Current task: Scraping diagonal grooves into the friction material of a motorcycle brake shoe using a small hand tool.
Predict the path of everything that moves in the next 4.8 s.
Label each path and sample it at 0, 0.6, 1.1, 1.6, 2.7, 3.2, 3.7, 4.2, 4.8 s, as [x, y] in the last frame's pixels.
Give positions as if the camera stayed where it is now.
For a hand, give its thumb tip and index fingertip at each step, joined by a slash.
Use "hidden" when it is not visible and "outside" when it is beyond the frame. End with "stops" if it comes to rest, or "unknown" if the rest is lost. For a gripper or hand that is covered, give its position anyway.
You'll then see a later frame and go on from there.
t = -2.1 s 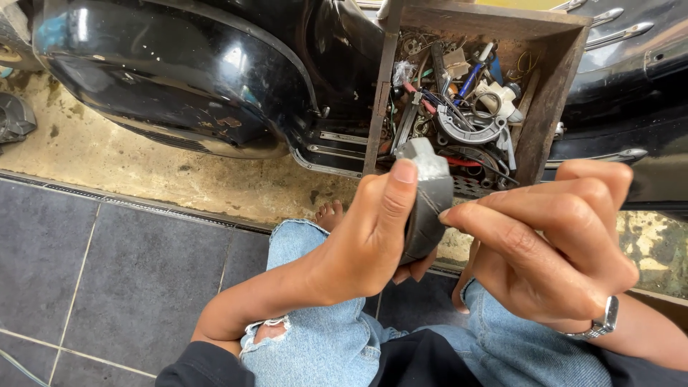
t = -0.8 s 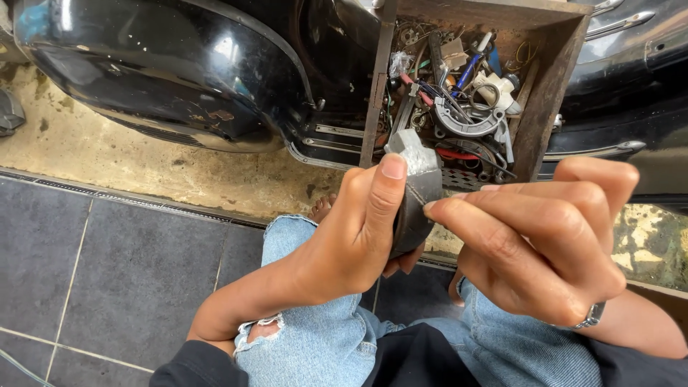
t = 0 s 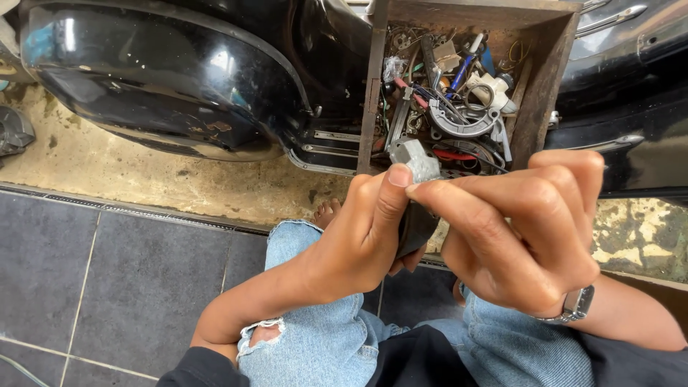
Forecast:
brake shoe with grooved dark lining: [417, 209] [428, 239] [431, 244] [433, 244] [438, 237] [417, 220] [392, 212] [382, 207] [390, 213]
short dark hacksaw blade: hidden [471, 225] [476, 235] [478, 235] [482, 240] [456, 237] [511, 200] [478, 222] [471, 241]
left hand: [401, 169]/[415, 231] [408, 207]/[464, 257] [406, 218]/[417, 285] [403, 220]/[415, 291] [414, 210]/[424, 279] [393, 196]/[417, 266] [344, 159]/[417, 213] [337, 174]/[409, 222] [361, 201]/[411, 230]
right hand: [457, 170]/[420, 175] [471, 211]/[470, 211] [476, 219]/[474, 219] [482, 222]/[476, 216] [480, 210]/[489, 221] [462, 222]/[469, 228] [551, 191]/[572, 159] [485, 229]/[489, 192] [452, 256]/[445, 220]

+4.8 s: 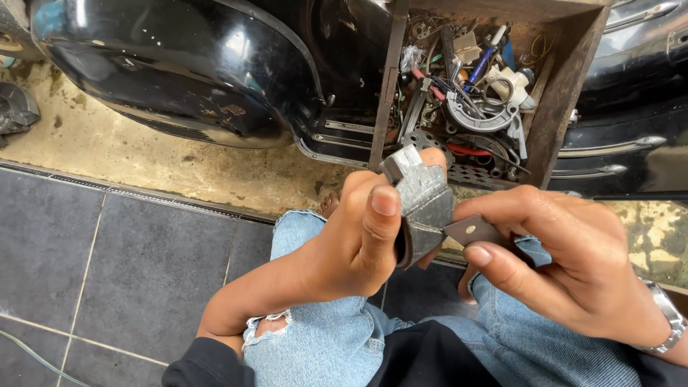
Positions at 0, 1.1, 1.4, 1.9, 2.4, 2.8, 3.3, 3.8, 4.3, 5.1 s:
brake shoe with grooved dark lining: [421, 207] [426, 205] [424, 204] [423, 209] [429, 208] [428, 204] [429, 203] [434, 202] [425, 204] [424, 204]
short dark hacksaw blade: [495, 240] [501, 249] [502, 250] [503, 254] [504, 251] [509, 258] [505, 251] [503, 248] [505, 258] [503, 257]
left hand: [397, 193]/[438, 226] [391, 173]/[450, 223] [380, 165]/[459, 197] [380, 193]/[435, 254] [389, 207]/[454, 220] [383, 189]/[454, 212] [390, 196]/[455, 212] [411, 200]/[455, 193] [383, 189]/[451, 215] [390, 188]/[446, 216]
right hand: [473, 254]/[467, 217] [481, 267]/[463, 222] [482, 269]/[466, 223] [480, 275]/[456, 235] [482, 264]/[465, 231] [491, 270]/[466, 228] [478, 264]/[464, 231] [479, 262]/[470, 232] [487, 274]/[463, 242] [482, 271]/[464, 243]

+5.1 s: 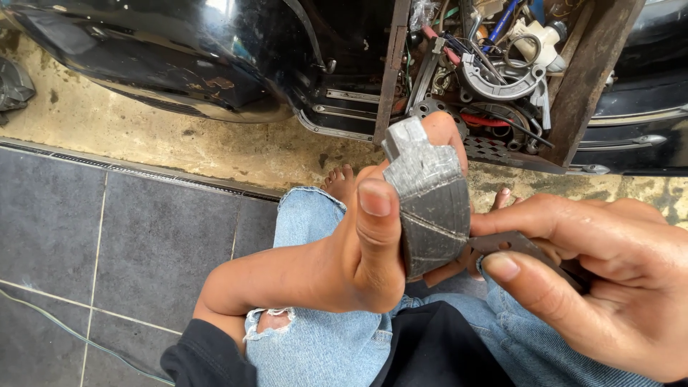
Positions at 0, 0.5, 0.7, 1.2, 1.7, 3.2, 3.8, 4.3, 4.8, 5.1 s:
brake shoe with grooved dark lining: [431, 199] [456, 202] [441, 189] [437, 194] [438, 189] [439, 185] [435, 176] [433, 173] [447, 172] [444, 172]
short dark hacksaw blade: [525, 248] [535, 254] [531, 246] [525, 261] [503, 255] [510, 252] [510, 234] [515, 217] [520, 205] [523, 208]
left hand: [386, 186]/[459, 208] [415, 190]/[484, 211] [398, 170]/[456, 207] [395, 178]/[458, 198] [406, 166]/[447, 228] [411, 167]/[454, 199] [408, 152]/[467, 169] [416, 144]/[431, 197] [433, 151]/[426, 210] [425, 148]/[434, 207]
right hand: [498, 264]/[478, 232] [505, 270]/[500, 243] [495, 263]/[482, 212] [482, 262]/[478, 217] [476, 255]/[472, 213] [482, 252]/[474, 207] [480, 236]/[464, 193] [480, 223]/[471, 186] [485, 218]/[484, 200] [489, 222]/[486, 185]

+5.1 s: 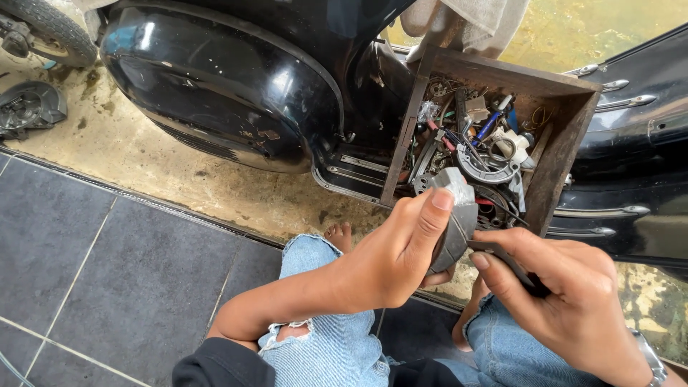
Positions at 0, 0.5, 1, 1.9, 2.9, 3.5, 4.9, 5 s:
brake shoe with grooved dark lining: [457, 218] [461, 226] [458, 240] [458, 239] [476, 247] [453, 239] [480, 248] [460, 238]
short dark hacksaw blade: [509, 260] [510, 270] [511, 288] [483, 274] [481, 243] [479, 270] [482, 266] [477, 267]
left hand: [448, 197]/[445, 246] [448, 209]/[444, 261] [445, 225]/[475, 250] [441, 231]/[470, 245] [465, 222]/[497, 255] [424, 188]/[470, 250] [470, 221]/[484, 273] [444, 210]/[483, 241]
right hand: [482, 270]/[481, 239] [480, 280]/[483, 255] [483, 291]/[481, 244] [475, 298]/[504, 274] [479, 254]/[505, 253] [483, 291]/[497, 281] [480, 288]/[497, 275] [478, 286]/[490, 275]

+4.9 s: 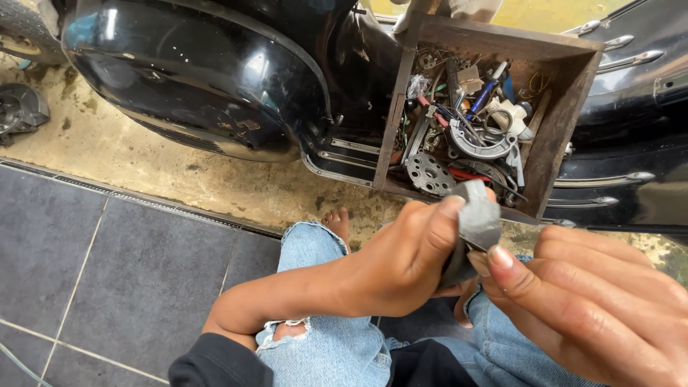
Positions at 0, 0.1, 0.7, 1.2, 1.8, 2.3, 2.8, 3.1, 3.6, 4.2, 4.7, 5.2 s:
brake shoe with grooved dark lining: [473, 231] [452, 220] [454, 224] [443, 217] [449, 212] [433, 206] [424, 203] [416, 197] [442, 207] [450, 203] [461, 211] [444, 223]
short dark hacksaw blade: [476, 249] [470, 251] [475, 258] [465, 247] [458, 232] [458, 237] [449, 229] [440, 223] [453, 223] [462, 220] [469, 217] [472, 256]
left hand: [461, 203]/[479, 256] [433, 193]/[477, 223] [435, 190]/[479, 227] [422, 188]/[481, 198] [433, 188]/[459, 238] [411, 179]/[453, 207] [402, 176]/[454, 185] [395, 168]/[446, 167] [426, 178]/[471, 203] [436, 176]/[473, 222] [448, 183]/[471, 236] [424, 192]/[483, 196]
right hand: [474, 272]/[491, 259] [472, 270]/[484, 259] [473, 277]/[489, 263] [472, 261]/[491, 258] [469, 244]/[477, 241] [470, 248]/[480, 243] [461, 245]/[471, 240] [451, 238]/[465, 236] [464, 229]/[477, 243] [460, 207]/[466, 213] [480, 217]/[496, 240] [476, 279]/[496, 263]

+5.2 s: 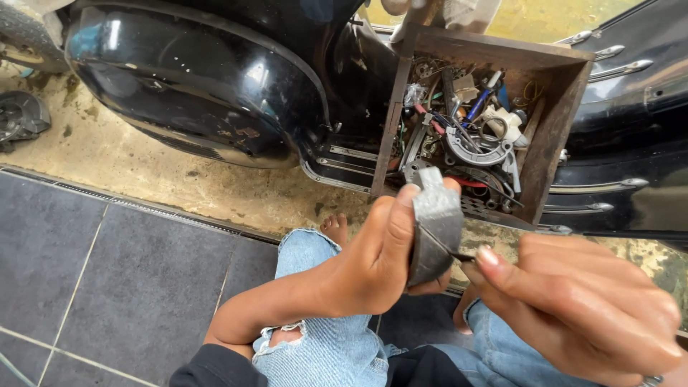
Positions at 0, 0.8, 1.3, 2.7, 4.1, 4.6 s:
brake shoe with grooved dark lining: [435, 227] [460, 266] [463, 271] [407, 289] [500, 289] [476, 220]
short dark hacksaw blade: [463, 258] [506, 300] [507, 304] hidden [594, 282] [521, 227]
left hand: [415, 197]/[472, 200] [445, 231]/[494, 258] [446, 238]/[475, 287] [399, 241]/[427, 308] [477, 284]/[502, 289] [471, 224]/[484, 201]
right hand: [468, 281]/[486, 265] [485, 311]/[507, 268] [484, 318]/[506, 273] [428, 63]/[421, 5] [552, 325]/[544, 278] [459, 280]/[489, 217]

